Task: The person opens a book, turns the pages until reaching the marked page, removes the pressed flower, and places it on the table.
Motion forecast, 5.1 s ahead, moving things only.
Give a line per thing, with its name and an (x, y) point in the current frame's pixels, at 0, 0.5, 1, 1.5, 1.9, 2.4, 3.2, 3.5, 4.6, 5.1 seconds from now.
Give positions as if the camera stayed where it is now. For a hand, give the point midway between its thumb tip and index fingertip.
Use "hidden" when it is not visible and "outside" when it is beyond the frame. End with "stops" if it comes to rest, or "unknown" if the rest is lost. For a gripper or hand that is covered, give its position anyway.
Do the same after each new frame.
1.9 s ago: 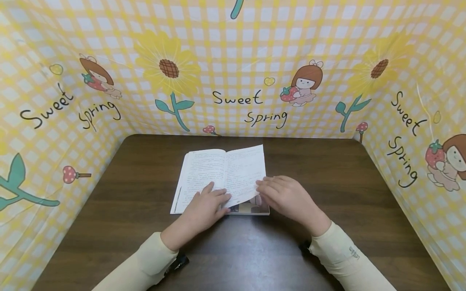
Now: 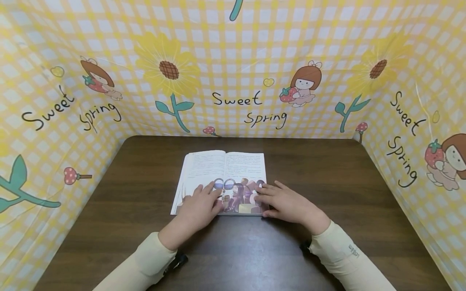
left hand: (215, 196) (214, 196) (224, 206) (222, 203) (216, 182) (212, 185) (211, 196) (214, 198) (223, 205) (223, 204)
right hand: (251, 205) (255, 207) (256, 197) (250, 191) (255, 182) (251, 198) (250, 205) (251, 205) (254, 196) (250, 194)

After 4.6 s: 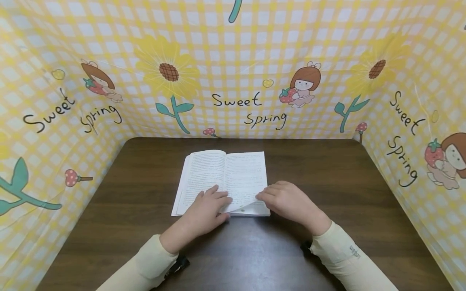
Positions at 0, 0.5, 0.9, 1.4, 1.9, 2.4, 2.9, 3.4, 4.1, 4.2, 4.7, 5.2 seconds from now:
left hand: (223, 206) (223, 205) (220, 185) (216, 186) (216, 196) (218, 200) (217, 199) (224, 206) (223, 196) (222, 190) (213, 185) (212, 197)
right hand: (254, 197) (251, 194) (254, 178) (251, 191) (250, 205) (252, 206) (259, 205) (258, 197) (253, 185) (254, 181) (254, 190) (252, 205)

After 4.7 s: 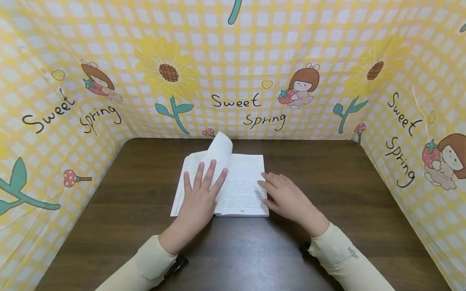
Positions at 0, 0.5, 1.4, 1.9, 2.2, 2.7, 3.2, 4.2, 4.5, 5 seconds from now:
left hand: (213, 185) (211, 198) (216, 202) (216, 202) (215, 202) (218, 204) (221, 208) (212, 191) (211, 197) (214, 200)
right hand: (253, 190) (251, 206) (253, 206) (251, 206) (253, 207) (259, 204) (253, 196) (249, 204) (250, 206) (252, 207)

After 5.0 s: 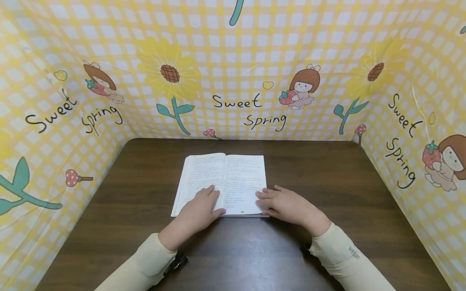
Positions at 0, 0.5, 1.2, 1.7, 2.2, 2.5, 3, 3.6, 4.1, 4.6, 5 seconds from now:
left hand: (215, 200) (214, 199) (218, 204) (222, 209) (221, 205) (220, 192) (217, 191) (217, 196) (215, 199) (216, 199) (219, 201)
right hand: (253, 207) (258, 208) (257, 199) (252, 196) (249, 194) (255, 184) (255, 187) (251, 200) (250, 206) (257, 209) (257, 201)

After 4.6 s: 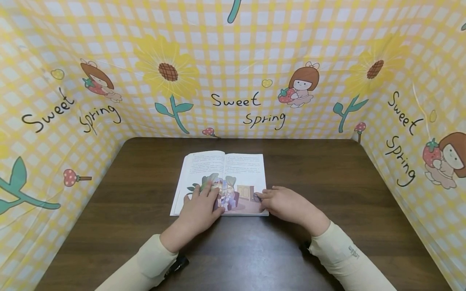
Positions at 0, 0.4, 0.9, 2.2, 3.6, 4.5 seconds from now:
left hand: (215, 198) (218, 200) (223, 208) (210, 181) (213, 197) (214, 199)
right hand: (257, 208) (256, 201) (255, 196) (253, 180) (251, 205) (259, 208)

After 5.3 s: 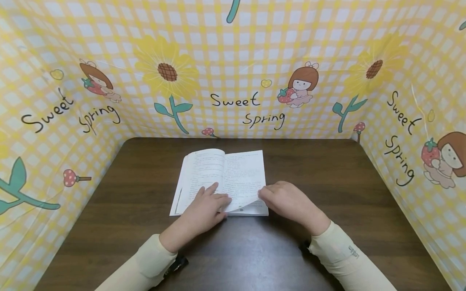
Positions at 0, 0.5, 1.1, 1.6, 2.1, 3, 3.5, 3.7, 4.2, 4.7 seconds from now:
left hand: (222, 206) (220, 202) (214, 183) (212, 196) (211, 198) (220, 211) (219, 202) (218, 192) (213, 185) (213, 188)
right hand: (258, 196) (252, 188) (255, 183) (248, 203) (250, 206) (259, 198) (251, 188) (253, 182) (251, 190) (250, 196)

